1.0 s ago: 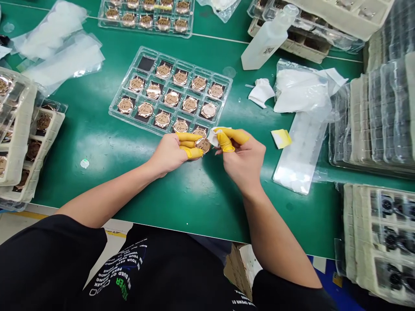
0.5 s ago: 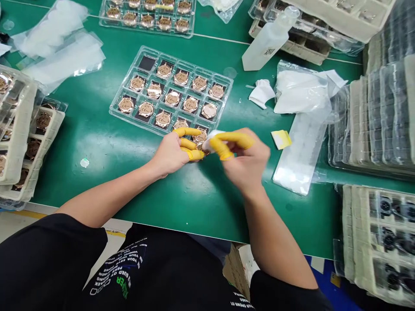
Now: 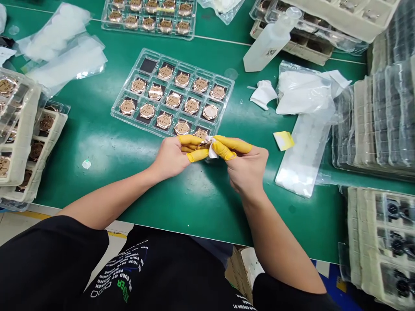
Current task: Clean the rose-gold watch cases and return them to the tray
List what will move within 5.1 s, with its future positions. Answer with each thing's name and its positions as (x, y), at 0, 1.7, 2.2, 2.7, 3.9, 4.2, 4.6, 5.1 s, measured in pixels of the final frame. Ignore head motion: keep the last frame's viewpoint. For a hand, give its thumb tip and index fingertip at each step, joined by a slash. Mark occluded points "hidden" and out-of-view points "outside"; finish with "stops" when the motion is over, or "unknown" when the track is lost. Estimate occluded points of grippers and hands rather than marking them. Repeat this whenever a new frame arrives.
white wiping cloth: (212, 148) (216, 135) (224, 144) (220, 143) (235, 116) (228, 122) (227, 122) (268, 118)
clear plastic tray of watch cases: (173, 97) hidden (152, 154) outside outside stops
clear plastic tray of watch cases: (150, 14) (150, 14) (150, 14) (150, 14) (150, 14) (150, 4) (171, 73) (170, 113)
rose-gold watch case: (205, 145) (142, 81) (82, 138) outside outside stops
rose-gold watch case: (148, 23) (148, 23) (148, 23) (148, 23) (148, 23) (146, 22) (158, 88) (157, 132)
rose-gold watch case: (132, 21) (132, 21) (132, 21) (132, 21) (132, 21) (129, 22) (141, 81) (140, 126)
right hand: (212, 146)/(213, 141) (216, 133)/(219, 125) (220, 140)/(225, 129) (218, 143)/(218, 131) (233, 125)/(236, 118) (237, 115)/(239, 112) (235, 117)/(235, 112) (290, 109)/(286, 108)

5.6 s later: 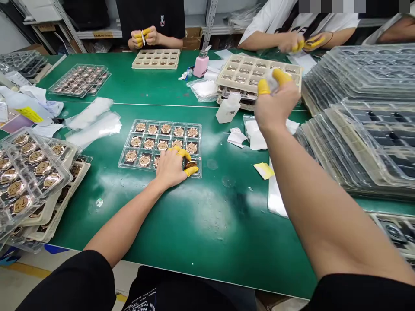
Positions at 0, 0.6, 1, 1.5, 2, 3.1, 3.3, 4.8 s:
white wiping cloth: (272, 82) (235, 103) (219, 180) (211, 174) (205, 173) (212, 180) (219, 175) (207, 185)
rose-gold watch case: (191, 166) (177, 154) (197, 173) (197, 179) (194, 179) (201, 177) (196, 170) (201, 175)
left hand: (196, 168)/(189, 160) (184, 155)/(184, 151) (203, 177)/(205, 173) (202, 182)/(206, 179) (200, 182)/(204, 179) (201, 182)/(206, 176) (203, 176)/(200, 170) (210, 183)/(204, 175)
right hand: (257, 91)/(266, 80) (227, 109)/(231, 97) (219, 172)/(223, 165) (216, 182)/(203, 178) (212, 181)/(199, 175) (217, 181)/(205, 176) (221, 175)/(216, 171) (213, 177)/(208, 175)

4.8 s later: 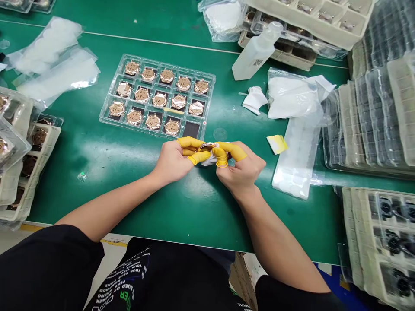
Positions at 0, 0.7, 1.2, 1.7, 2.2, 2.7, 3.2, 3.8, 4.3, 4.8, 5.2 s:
white wiping cloth: (211, 159) (245, 133) (246, 145) (255, 147) (231, 158) (212, 146) (216, 153) (211, 154) (220, 148) (218, 151) (212, 154)
rose-gold watch case: (207, 148) (204, 144) (193, 127) (192, 133) stops
rose-gold watch case: (172, 126) (172, 126) (172, 126) (172, 126) (204, 152) (194, 159) (203, 153) (202, 150) (198, 147) (199, 156) (196, 160)
left hand: (218, 158)/(208, 148) (207, 143)/(204, 133) (189, 122)/(193, 120) (167, 131)/(165, 122) (213, 161)/(201, 149) (205, 165)/(204, 158) (210, 160)/(202, 153) (212, 159)/(200, 149) (205, 153)/(200, 144) (200, 159)/(204, 155) (201, 161)/(205, 161)
right hand: (220, 150)/(213, 148) (259, 129)/(255, 126) (264, 134)/(255, 131) (266, 153)/(257, 146) (230, 155)/(228, 144) (207, 159)/(202, 163) (215, 155)/(207, 151) (215, 154)/(208, 149) (229, 147)/(222, 141) (215, 156)/(201, 154) (214, 161)/(198, 155)

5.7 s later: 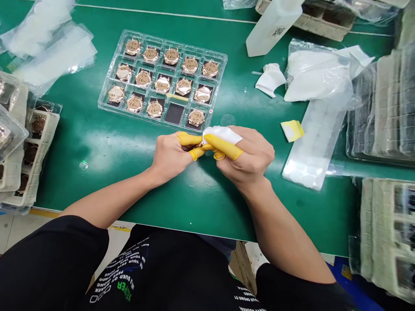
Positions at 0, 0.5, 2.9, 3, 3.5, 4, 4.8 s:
white wiping cloth: (222, 136) (218, 144) (244, 135) (244, 134) (244, 136) (270, 125) (213, 144)
rose-gold watch case: (200, 144) (203, 135) (174, 122) stops
rose-gold watch case: (154, 108) (154, 108) hidden hidden (155, 116) (158, 112) (197, 146)
left hand: (202, 147)/(207, 147) (205, 142)/(204, 133) (168, 117)/(167, 113) (167, 115)/(163, 115) (173, 119)/(161, 116) (163, 118)/(163, 108) (201, 150)/(207, 145)
right hand: (216, 147)/(202, 142) (222, 138)/(216, 140) (252, 131)/(249, 121) (253, 130)/(249, 121) (252, 129)/(247, 121) (280, 127)/(279, 114) (213, 148)/(204, 145)

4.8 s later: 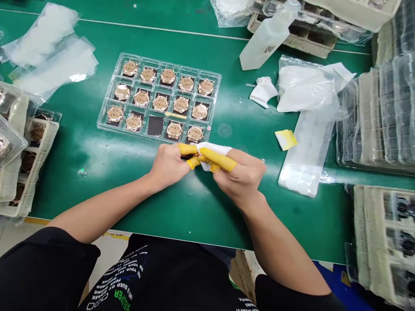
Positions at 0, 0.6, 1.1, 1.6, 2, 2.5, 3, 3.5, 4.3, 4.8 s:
white wiping cloth: (211, 153) (220, 152) (220, 146) (217, 148) (216, 155) (219, 150) (216, 150) (223, 147) (221, 154) (233, 140)
rose-gold watch case: (196, 155) (196, 139) (201, 149) (197, 154) (198, 155) (204, 151) (199, 140) (206, 152) (199, 143) (157, 128)
left hand: (200, 159)/(206, 154) (208, 147)/(197, 139) (205, 154)/(205, 146) (200, 158)/(203, 154) (207, 160)/(206, 152) (207, 159)/(207, 148) (207, 149)/(200, 137) (207, 163)/(209, 153) (195, 148)/(201, 133) (160, 117)/(166, 114)
right hand: (212, 157)/(202, 153) (221, 145)/(219, 147) (224, 153)/(213, 151) (212, 158)/(206, 159) (213, 159)/(204, 154) (219, 155)/(208, 149) (219, 146)/(214, 143) (223, 149)/(212, 146) (226, 140)/(228, 149) (247, 135)/(242, 133)

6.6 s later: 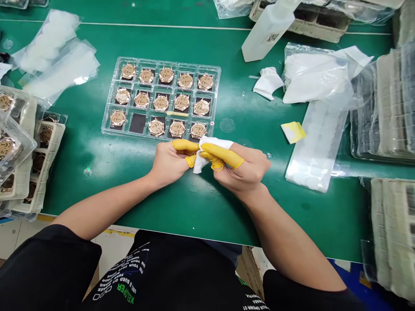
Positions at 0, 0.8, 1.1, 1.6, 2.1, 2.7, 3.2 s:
white wiping cloth: (209, 150) (213, 155) (210, 149) (209, 150) (219, 146) (208, 154) (230, 143)
rose-gold watch case: (196, 153) (196, 140) (196, 153) (199, 148) (202, 147) (206, 147) (196, 140)
left hand: (213, 165)/(205, 154) (208, 149)/(198, 139) (209, 163)/(201, 149) (198, 152)/(201, 144) (193, 153)/(204, 144) (193, 153)/(203, 145) (206, 148)/(197, 139)
right hand: (216, 153)/(204, 149) (220, 145)/(213, 148) (215, 156)/(200, 151) (217, 151)/(213, 153) (223, 153)/(209, 148) (220, 149)/(216, 153) (223, 152)/(216, 146)

